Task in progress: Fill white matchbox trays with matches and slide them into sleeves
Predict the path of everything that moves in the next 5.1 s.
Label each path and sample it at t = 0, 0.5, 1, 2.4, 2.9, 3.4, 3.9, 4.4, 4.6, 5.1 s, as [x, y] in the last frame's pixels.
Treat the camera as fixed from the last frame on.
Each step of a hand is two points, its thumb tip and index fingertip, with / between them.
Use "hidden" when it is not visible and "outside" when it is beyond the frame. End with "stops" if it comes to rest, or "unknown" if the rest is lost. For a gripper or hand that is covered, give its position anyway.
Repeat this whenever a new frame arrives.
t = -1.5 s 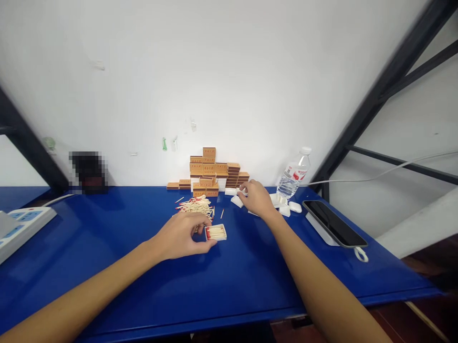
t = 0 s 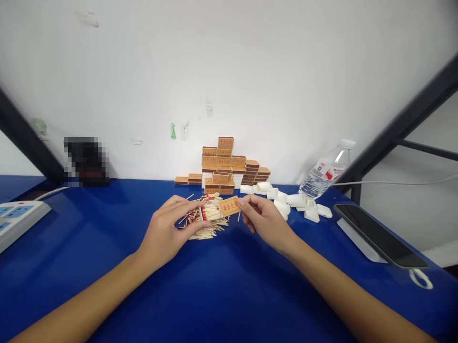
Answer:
white tray full of matches: [210, 211] [212, 212] [208, 227] hidden hidden hidden hidden hidden hidden hidden
orange matchbox sleeve: [229, 206] [228, 210] [215, 221] [180, 176] stops
white matchbox tray: [257, 202] [257, 202] [257, 202] hidden [255, 200] [230, 249] stops
red-tipped match: [239, 216] [239, 216] [239, 216] [239, 216] [239, 216] [239, 216] [237, 216] [227, 259] hidden hidden
left hand: [208, 223]/[207, 204] [209, 223]/[207, 203] [218, 239]/[218, 211] [183, 178]/[173, 176] [181, 195]/[180, 197] [221, 268]/[216, 240] [227, 262]/[219, 248] [220, 257]/[219, 246] stops
right hand: [238, 199]/[241, 212] [235, 205]/[238, 207] [219, 229]/[212, 203] [240, 201]/[242, 212] [255, 205]/[261, 203] [241, 260]/[243, 256] [241, 218]/[245, 222] [233, 253]/[237, 258] [235, 218]/[237, 224] [236, 212]/[238, 213]

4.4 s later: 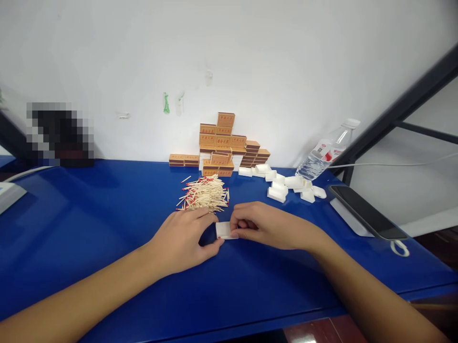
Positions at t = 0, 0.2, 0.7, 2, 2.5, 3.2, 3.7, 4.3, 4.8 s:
white matchbox tray: [227, 230] [227, 229] [228, 229] [231, 234] [231, 232] [227, 227] [229, 230] [227, 228] [236, 254]
red-tipped match: hidden hidden hidden [229, 198] [232, 202] [228, 231] hidden hidden hidden
red-tipped match: hidden hidden hidden hidden hidden hidden [234, 203] [228, 234] [241, 260]
left hand: [219, 236]/[218, 226] [219, 236]/[217, 225] [221, 238]/[217, 227] [223, 243]/[222, 231] [223, 240]/[221, 227] [221, 234]/[217, 225] [222, 237]/[218, 226] [222, 236]/[215, 228] [229, 266]/[224, 249]
right hand: [233, 232]/[237, 236] [234, 198]/[236, 204] [234, 193]/[236, 194] [233, 196]/[234, 198] [237, 200]/[238, 202] [233, 223]/[236, 226] [239, 203]/[242, 203] [234, 228]/[236, 232] [215, 186]/[219, 187]

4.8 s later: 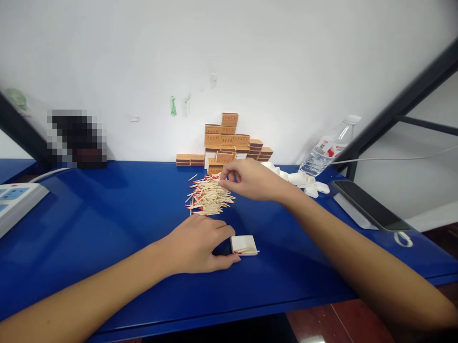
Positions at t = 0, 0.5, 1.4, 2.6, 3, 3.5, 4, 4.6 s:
white matchbox tray: [243, 245] [244, 243] [242, 237] [228, 214] [229, 210] [232, 216] stops
red-tipped match: [248, 252] [248, 249] [246, 242] [233, 216] hidden hidden hidden hidden
bunch of red-tipped matches: hidden hidden [220, 198] [230, 195] [229, 206] [231, 213] [232, 218] [232, 217]
left hand: [237, 257]/[232, 242] [236, 256]/[228, 243] [235, 248]/[229, 234] [225, 221]/[216, 219] [226, 217]/[216, 216] [227, 223]/[224, 214] [228, 227]/[222, 220] [228, 227]/[222, 219]
right hand: [221, 183]/[225, 184] [213, 202]/[214, 197] [221, 197]/[223, 201] [236, 198]/[241, 203] [236, 206]/[235, 208] [234, 212]/[234, 210] [233, 216]/[235, 216] [235, 216]/[233, 215]

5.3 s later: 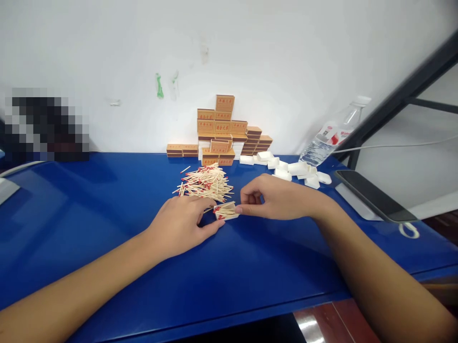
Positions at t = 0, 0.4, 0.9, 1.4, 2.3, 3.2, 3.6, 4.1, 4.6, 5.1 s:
right hand: [237, 211]/[252, 215] [236, 212]/[241, 215] [238, 213]/[239, 217] [240, 211]/[241, 216] [226, 218]/[228, 221] [241, 214]/[241, 215] [242, 214]/[244, 216] [235, 210]/[235, 212] [236, 212]/[240, 216] [235, 212]/[233, 217]

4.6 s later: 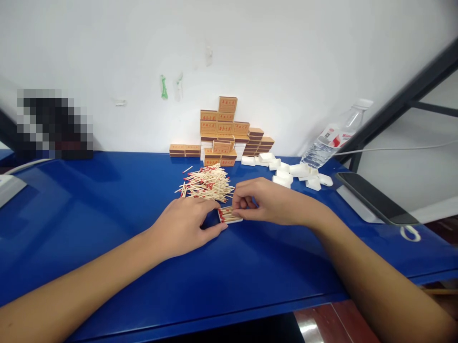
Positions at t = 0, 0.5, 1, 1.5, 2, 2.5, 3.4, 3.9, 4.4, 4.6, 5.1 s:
white matchbox tray: [230, 215] [230, 216] [230, 216] [230, 215] [230, 214] [230, 213] [230, 214] [230, 213] [242, 240] stops
bunch of red-tipped matches: [228, 214] [228, 215] [228, 216] [228, 215] [229, 214] [229, 213] [229, 214] [230, 213] [240, 240] stops
left hand: [225, 223]/[219, 214] [224, 223]/[217, 215] [225, 223]/[218, 216] [225, 223]/[218, 215] [224, 223]/[218, 215] [221, 222]/[218, 214] [220, 223]/[217, 216] [221, 222]/[216, 217] [227, 248]/[223, 242] [228, 246]/[224, 241] [228, 244]/[227, 237]
right hand: [237, 213]/[241, 216] [237, 212]/[235, 217] [231, 215]/[238, 217] [234, 215]/[237, 217] [236, 211]/[237, 214] [235, 213]/[237, 214] [238, 211]/[234, 216] [234, 209]/[237, 214] [232, 189]/[227, 184] [223, 185]/[231, 187] [222, 185]/[226, 187]

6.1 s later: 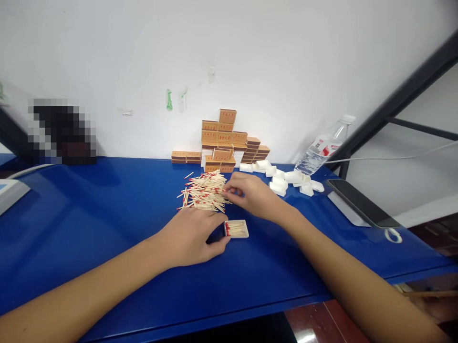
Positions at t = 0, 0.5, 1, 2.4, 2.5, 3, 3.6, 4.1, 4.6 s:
white matchbox tray: [236, 229] [227, 210] [229, 213] [229, 218] [229, 218] stops
bunch of red-tipped matches: [235, 229] [227, 211] hidden hidden hidden hidden hidden hidden hidden
small bunch of red-tipped matches: [224, 191] [228, 199] [229, 210] [228, 216] [228, 216] [228, 218] stops
left hand: [225, 236]/[226, 227] [219, 217]/[214, 215] [221, 222]/[218, 216] [221, 225]/[218, 219] [221, 226]/[218, 220] [220, 226]/[219, 219] [219, 227]/[217, 224] stops
right hand: [224, 193]/[227, 195] [229, 203]/[232, 205] [237, 203]/[233, 204] [237, 218]/[236, 219] [233, 217]/[234, 218] [237, 217]/[237, 222] [236, 222]/[225, 227] [238, 221]/[234, 227] [235, 216]/[235, 220]

